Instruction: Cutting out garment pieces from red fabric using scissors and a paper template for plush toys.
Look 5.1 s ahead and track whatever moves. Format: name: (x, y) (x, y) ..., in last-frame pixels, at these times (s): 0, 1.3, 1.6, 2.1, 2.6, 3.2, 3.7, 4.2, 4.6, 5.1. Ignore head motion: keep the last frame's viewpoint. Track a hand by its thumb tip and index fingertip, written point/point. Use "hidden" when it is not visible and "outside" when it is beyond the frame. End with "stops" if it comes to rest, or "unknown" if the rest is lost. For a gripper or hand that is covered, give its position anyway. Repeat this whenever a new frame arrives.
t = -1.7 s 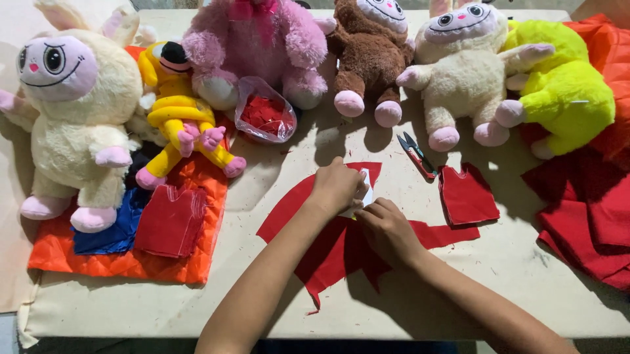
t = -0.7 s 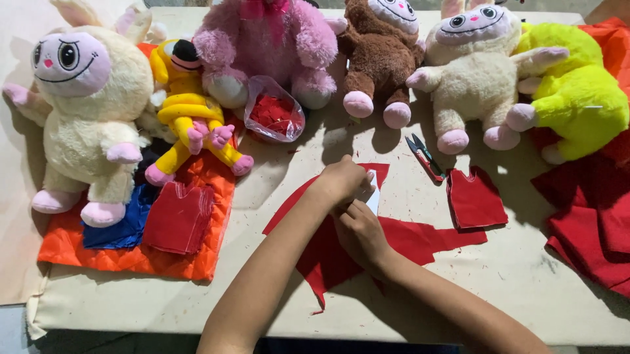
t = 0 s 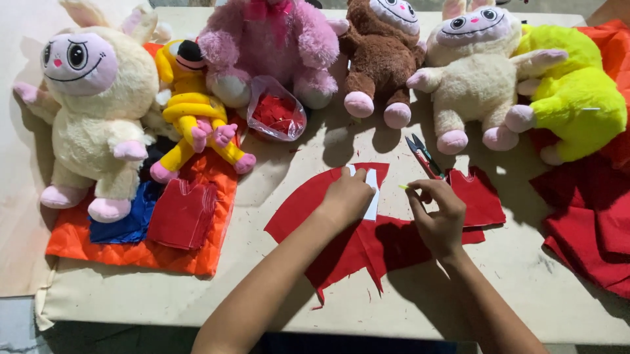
left hand: (363, 202)/(366, 200) (363, 218)/(360, 221) (363, 220)/(362, 222) (363, 220)/(362, 221) (374, 212)/(369, 206) (365, 221)/(373, 203) (360, 226)/(362, 227) (364, 215)/(370, 202) (360, 225)/(365, 215) (360, 225)/(363, 226)
right hand: (409, 189)/(409, 186) (330, 207)/(333, 209) (327, 205)/(332, 208) (333, 189)/(333, 198) (336, 196)/(337, 202) (342, 174)/(339, 185) (338, 177)/(338, 182) (344, 172)/(343, 181) (349, 167)/(350, 171) (357, 150)/(353, 153)

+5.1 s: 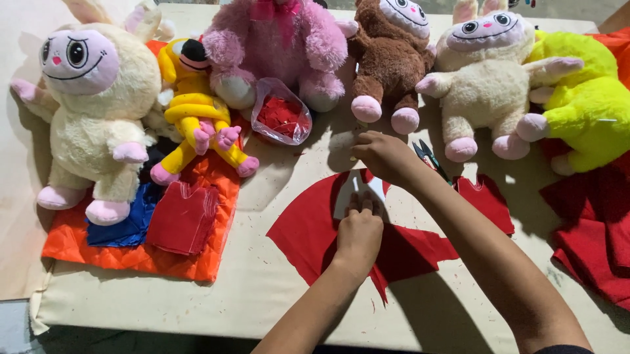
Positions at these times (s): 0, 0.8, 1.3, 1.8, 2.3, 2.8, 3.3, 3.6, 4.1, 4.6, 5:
large irregular red fabric piece: (332, 236) (332, 236) (332, 236) (332, 236) (355, 239) (360, 238) (358, 233) stops
white paper template: (360, 195) (297, 204) (305, 203) stops
yellow-green tailor's chalk: hidden (399, 167) (364, 168) (280, 169) stops
thread snips with red handles: (431, 161) (431, 161) (431, 161) (423, 166) (421, 171) (414, 170) (398, 177) (390, 184) (386, 186) stops
left hand: (364, 232)/(367, 233) (322, 207)/(311, 208) (358, 172)/(359, 169) (283, 171)/(279, 161) (369, 179)/(361, 160) (361, 177)/(364, 167) (358, 172)/(370, 164) (363, 174)/(366, 155) (367, 183)/(371, 158) stops
right hand: (362, 155)/(357, 158) (402, 170)/(407, 159) (405, 173)/(406, 163) (426, 179)/(427, 166) (422, 183)/(424, 170) (414, 178)/(409, 167) (401, 167)/(389, 193) (389, 174)/(381, 200) (383, 176)/(378, 202) (382, 181)/(375, 201) (380, 181)/(373, 201)

